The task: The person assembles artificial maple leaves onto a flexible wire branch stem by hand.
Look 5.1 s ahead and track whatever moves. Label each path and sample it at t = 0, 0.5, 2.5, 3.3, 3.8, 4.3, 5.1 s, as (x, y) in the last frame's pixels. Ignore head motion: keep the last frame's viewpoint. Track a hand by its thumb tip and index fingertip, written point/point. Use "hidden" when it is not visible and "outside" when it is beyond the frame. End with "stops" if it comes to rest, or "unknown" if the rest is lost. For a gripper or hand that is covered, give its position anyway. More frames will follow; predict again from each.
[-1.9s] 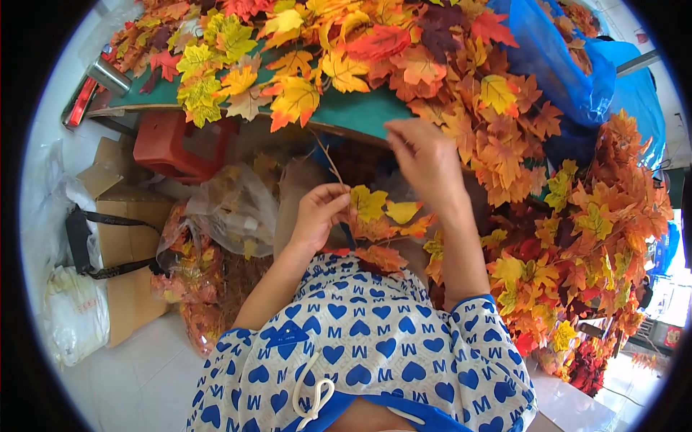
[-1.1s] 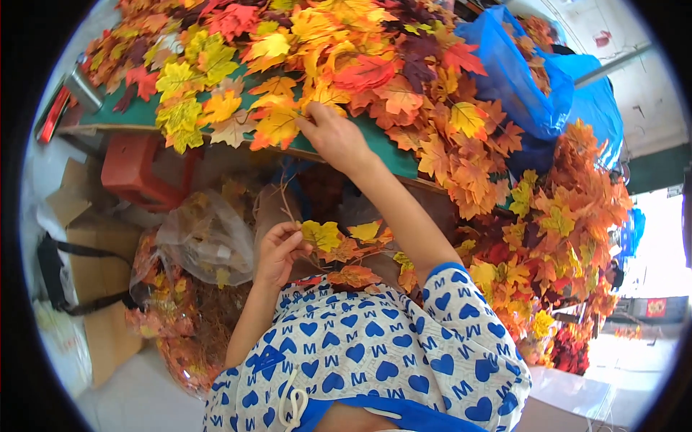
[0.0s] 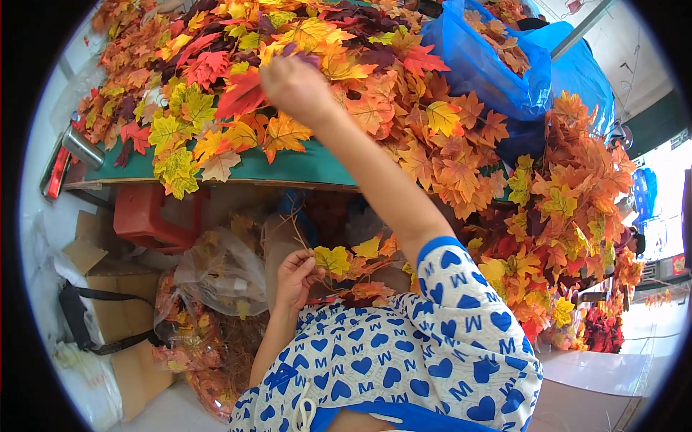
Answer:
wire branch with maple leaves: (346, 268) (345, 267) (347, 269) (343, 273) (344, 270) (343, 266) (317, 262)
red and purple leaf sprig: (247, 92) (241, 116) stops
orange two-leaf sprig: (370, 110) (370, 112) (331, 196) (335, 202) (338, 222) (341, 223) (311, 234)
left hand: (310, 256)/(311, 252) (306, 256)/(307, 251) (325, 234)/(318, 224) (329, 234)/(322, 223) (329, 240)/(323, 233) (317, 237)/(319, 235) (282, 240)/(284, 236)
right hand: (280, 83)/(280, 77) (389, 108)/(384, 99) (335, 214)/(337, 208) (337, 221)/(337, 217) (336, 237)/(337, 233) (333, 243)/(334, 231) (271, 66)/(261, 64)

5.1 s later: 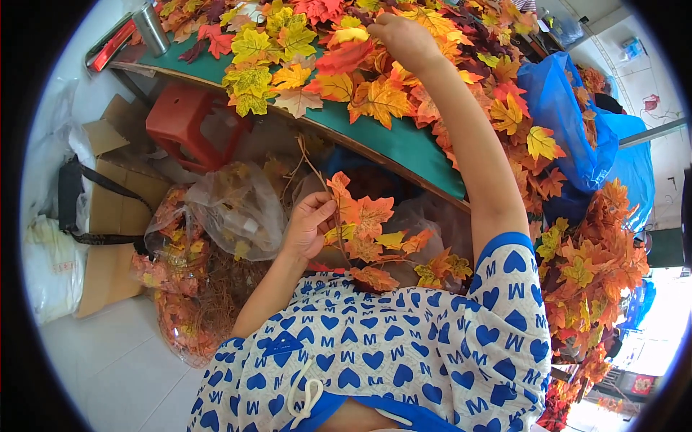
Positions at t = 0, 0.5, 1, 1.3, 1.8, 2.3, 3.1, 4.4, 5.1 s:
wire branch with maple leaves: (357, 238) (365, 245) (376, 257) (376, 260) (375, 258) (373, 257) (380, 241) (364, 253) (384, 264)
orange two-leaf sprig: (361, 208) (373, 212) hidden hidden hidden hidden (368, 216) (330, 258) (366, 259)
purple and red two-leaf sprig: hidden hidden (400, 182) (402, 186) (400, 187) (406, 211) (343, 265) (301, 260) (326, 267)
brownish-orange two-leaf sprig: hidden hidden hidden hidden hidden hidden hidden (534, 234) (519, 223)
left hand: (331, 202)/(334, 199) (352, 207)/(351, 200) (378, 212)/(374, 198) (382, 216)/(379, 200) (381, 215)/(378, 195) (374, 218)/(376, 203) (332, 220)/(335, 217) (326, 218)/(329, 210) (352, 223)/(356, 219)
right hand: (387, 36)/(378, 30) (478, 30)/(477, 24) (394, 202)/(392, 197) (395, 204)/(393, 203) (390, 207)/(386, 205) (384, 224)/(388, 216) (347, 251)/(347, 244) (550, 233)/(552, 229) (537, 213)/(541, 207)

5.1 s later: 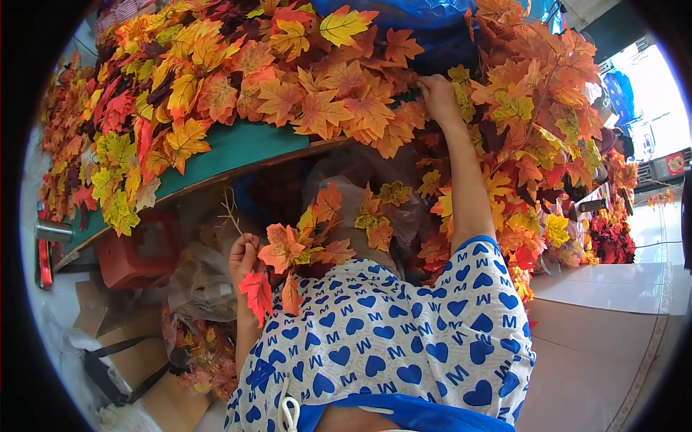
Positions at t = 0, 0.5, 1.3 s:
wire branch with maple leaves: (303, 251) (298, 253) (289, 262)
orange two-leaf sprig: (284, 259) (299, 249) hidden
purple and red two-leaf sprig: (257, 292) (271, 282) (286, 290)
brownish-orange two-leaf sprig: (411, 108) (442, 92) (266, 199)
left hand: (248, 242)/(250, 236) (264, 235)/(256, 216) (266, 229)/(253, 207)
right hand: (420, 85)/(420, 75) (409, 101)/(410, 93) (275, 211)/(271, 205)

